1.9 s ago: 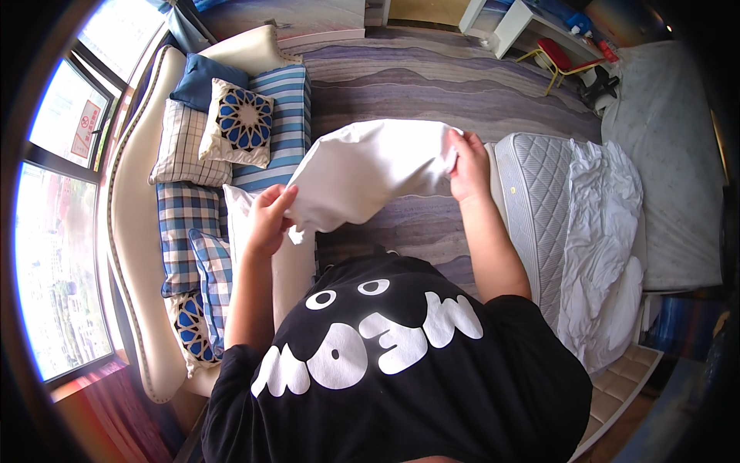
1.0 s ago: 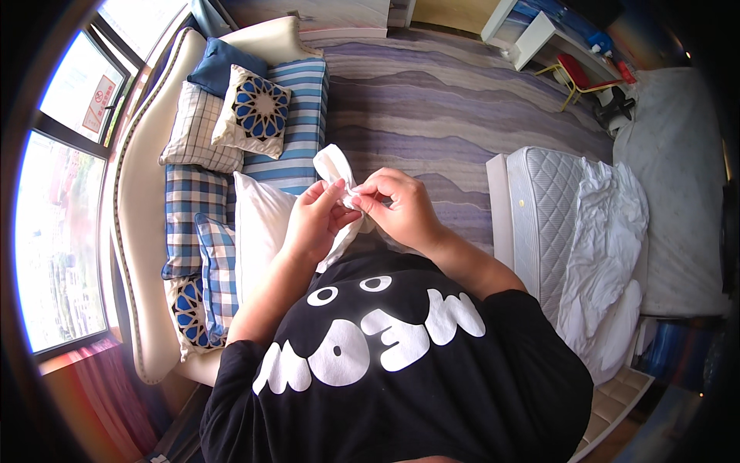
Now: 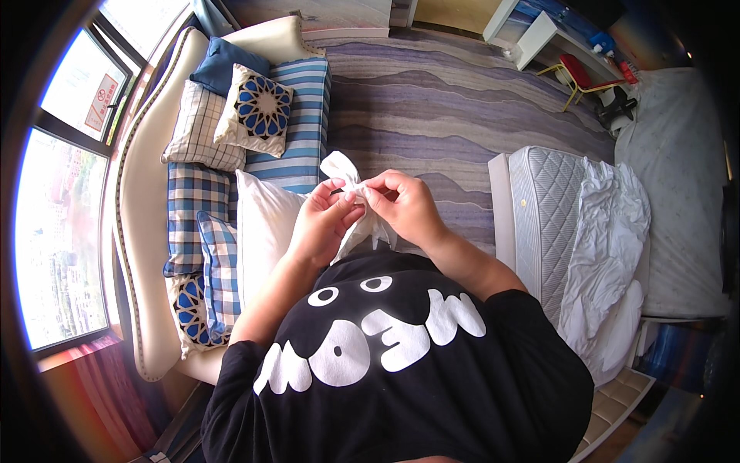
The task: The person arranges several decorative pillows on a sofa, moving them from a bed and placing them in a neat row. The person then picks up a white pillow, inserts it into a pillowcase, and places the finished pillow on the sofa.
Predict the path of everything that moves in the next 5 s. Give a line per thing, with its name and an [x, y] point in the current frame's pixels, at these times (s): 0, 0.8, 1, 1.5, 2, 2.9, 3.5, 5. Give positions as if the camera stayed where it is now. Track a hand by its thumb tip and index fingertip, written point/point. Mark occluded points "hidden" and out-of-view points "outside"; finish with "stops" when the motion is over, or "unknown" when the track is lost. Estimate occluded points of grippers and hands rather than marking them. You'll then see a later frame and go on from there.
white pillowcase with blue logo: [361, 208] [363, 196] [373, 184] [384, 195] [381, 205] [341, 225] [330, 177] [362, 219]
left hand: [347, 195]/[344, 184] [319, 182]/[312, 176] [322, 196]/[317, 190] [354, 217]/[360, 208] [328, 244]/[327, 242] [281, 226]/[274, 224] [260, 204]/[256, 201] [307, 216]/[340, 212]
right hand: [366, 195]/[364, 190] [391, 158]/[391, 153] [400, 149]/[402, 142] [411, 150]/[411, 144] [418, 151]/[417, 147] [392, 170]/[392, 168] [395, 135]/[394, 130] [406, 190]/[394, 187]

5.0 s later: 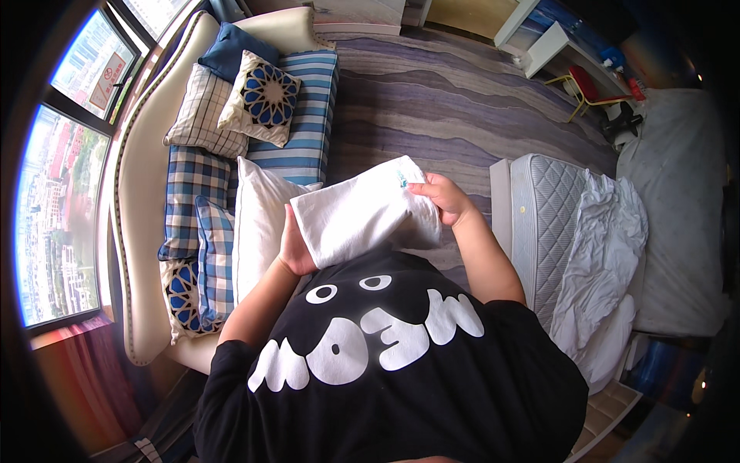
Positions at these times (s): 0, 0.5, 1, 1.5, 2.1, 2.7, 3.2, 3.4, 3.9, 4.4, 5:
white pillowcase with blue logo: [363, 213] [344, 210] [296, 294] [180, 301] [265, 292] [258, 293] [255, 294] [253, 295] [245, 291] [256, 294] [253, 296]
left hand: [308, 206]/[341, 204] [296, 238]/[306, 237] [266, 335]/[271, 325] [180, 347]/[181, 335] [273, 322]/[275, 320] [245, 325]/[241, 323] [243, 310]/[230, 302] [245, 312]/[233, 303] [241, 321]/[235, 319] [239, 315]/[229, 317] [232, 322]/[230, 321]
right hand: [409, 188]/[398, 184] [391, 188]/[381, 167] [294, 245]/[276, 239] [190, 249]/[180, 244] [269, 263]/[261, 251] [250, 256]/[239, 252] [245, 264]/[230, 265] [243, 268]/[230, 270] [250, 262]/[247, 262] [245, 265]/[240, 261] [246, 275]/[243, 268]

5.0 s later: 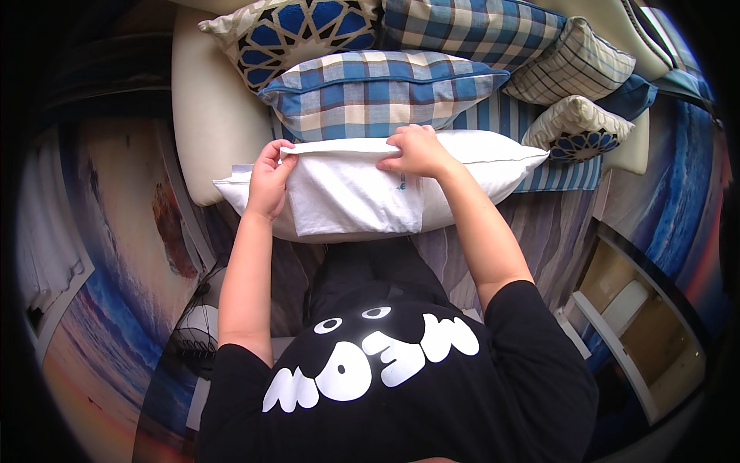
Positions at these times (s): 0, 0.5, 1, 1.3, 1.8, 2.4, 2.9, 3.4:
white pillowcase with blue logo: [354, 188] [355, 187] [356, 187] [356, 190] [234, 196] [221, 150] [200, 150] [207, 151]
left hand: [294, 154]/[293, 146] [305, 193]/[281, 176] [307, 196]/[291, 187] [300, 192]/[308, 182] [194, 216]/[201, 195] [183, 148]/[196, 148] [182, 147]/[171, 138] [194, 136]/[182, 123]
right hand: [383, 164]/[389, 149] [387, 140]/[398, 139] [411, 187]/[428, 172] [408, 181]/[392, 181] [270, 183]/[265, 155] [251, 133]/[274, 118] [220, 134]/[224, 110] [211, 135]/[215, 111]

